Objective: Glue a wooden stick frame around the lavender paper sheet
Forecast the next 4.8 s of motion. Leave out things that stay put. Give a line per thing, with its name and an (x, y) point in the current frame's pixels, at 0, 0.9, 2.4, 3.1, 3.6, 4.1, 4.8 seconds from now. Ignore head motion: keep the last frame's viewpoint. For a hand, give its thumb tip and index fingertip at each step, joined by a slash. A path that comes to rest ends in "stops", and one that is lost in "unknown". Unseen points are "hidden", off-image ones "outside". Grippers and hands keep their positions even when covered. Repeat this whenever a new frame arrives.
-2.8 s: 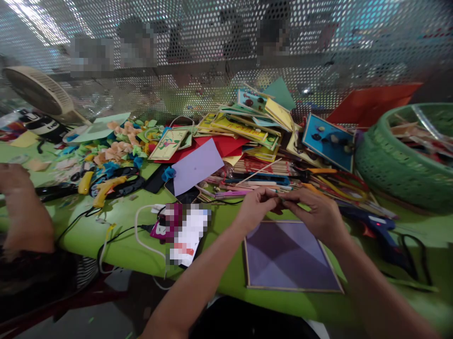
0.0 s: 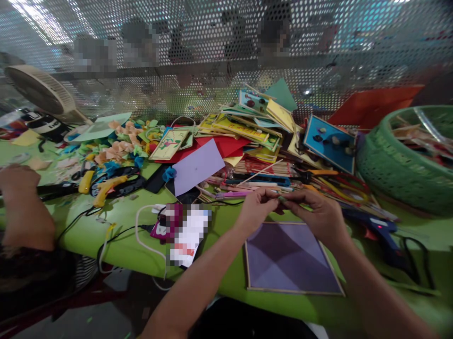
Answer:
right hand: (286, 201)/(282, 198) (285, 201)/(283, 197) (285, 200)/(284, 197) (285, 200)/(285, 197) (286, 201)/(283, 198) (286, 200)/(283, 197) (283, 201)/(286, 212)

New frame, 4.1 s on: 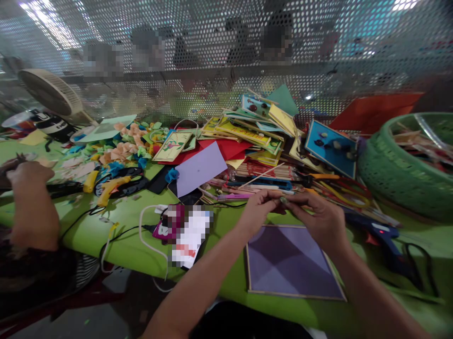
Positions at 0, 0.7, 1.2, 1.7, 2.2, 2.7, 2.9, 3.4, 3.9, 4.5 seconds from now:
left hand: (286, 200)/(283, 198) (288, 200)/(284, 200) (287, 199)/(285, 201) (280, 202)/(282, 206) (284, 199)/(286, 201) (283, 200)/(284, 207) stops
right hand: (288, 203)/(285, 200) (285, 203)/(288, 215) (286, 202)/(290, 216) (284, 204)/(287, 212) (286, 201)/(292, 216) (286, 203)/(291, 215) (286, 203)/(292, 216) (286, 204)/(289, 214) stops

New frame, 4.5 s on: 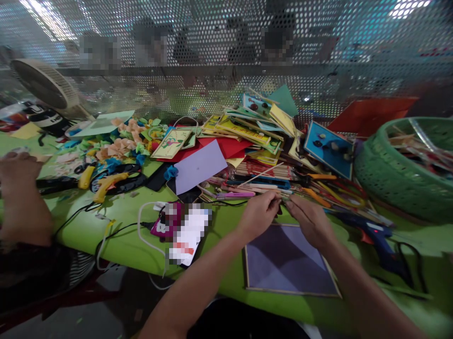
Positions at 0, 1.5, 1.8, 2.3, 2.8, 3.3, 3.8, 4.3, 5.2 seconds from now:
left hand: (280, 201)/(282, 207) (275, 194)/(278, 200) (277, 194)/(282, 196) (316, 234)/(307, 244) (312, 239)/(313, 243) (285, 201)/(287, 203) (285, 200)/(283, 206) (283, 200)/(284, 205) (276, 200)/(281, 201)
right hand: (285, 202)/(285, 212) (289, 199)/(296, 216) (287, 199)/(295, 215) (295, 194)/(300, 211) (295, 196)/(300, 214) (288, 203)/(297, 217) (287, 203)/(294, 216) (287, 203)/(290, 214) (288, 201)/(298, 215)

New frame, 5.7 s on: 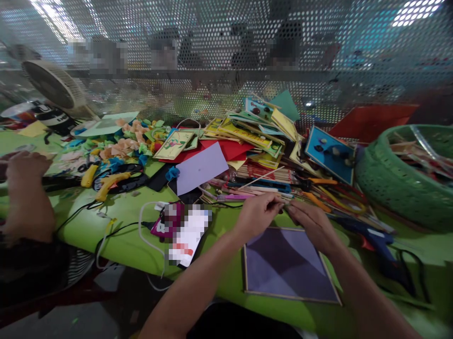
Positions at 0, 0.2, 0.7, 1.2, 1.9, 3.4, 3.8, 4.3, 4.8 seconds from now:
right hand: (287, 206)/(296, 220) (287, 207)/(296, 221) (288, 207)/(296, 220) (284, 207)/(291, 219) (285, 206)/(291, 222) (289, 203)/(293, 215) (288, 205)/(286, 213) (286, 204)/(285, 213) (289, 203)/(296, 217)

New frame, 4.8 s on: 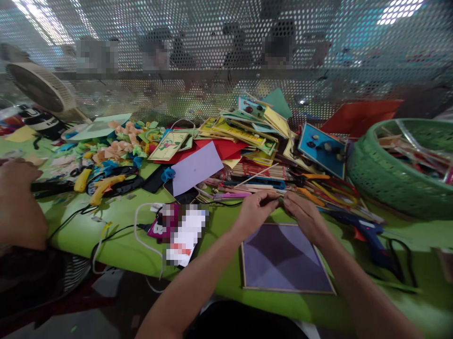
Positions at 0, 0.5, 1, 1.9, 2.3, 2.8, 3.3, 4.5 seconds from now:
small rolled green paper strip: (281, 198) hidden hidden (276, 196) (278, 196) hidden hidden (271, 193)
left hand: (284, 203)/(284, 201) (267, 199)/(271, 197) (249, 203)/(252, 201) (279, 197)/(277, 194) (278, 196)/(278, 194) (250, 199)/(253, 199) (247, 199)/(250, 201) (276, 193)/(271, 190)
right hand: (283, 199)/(291, 212) (287, 198)/(286, 207) (268, 202)/(260, 199) (278, 198)/(274, 200) (279, 198)/(277, 203) (275, 202)/(269, 202) (257, 201)/(254, 202) (273, 191)/(272, 198)

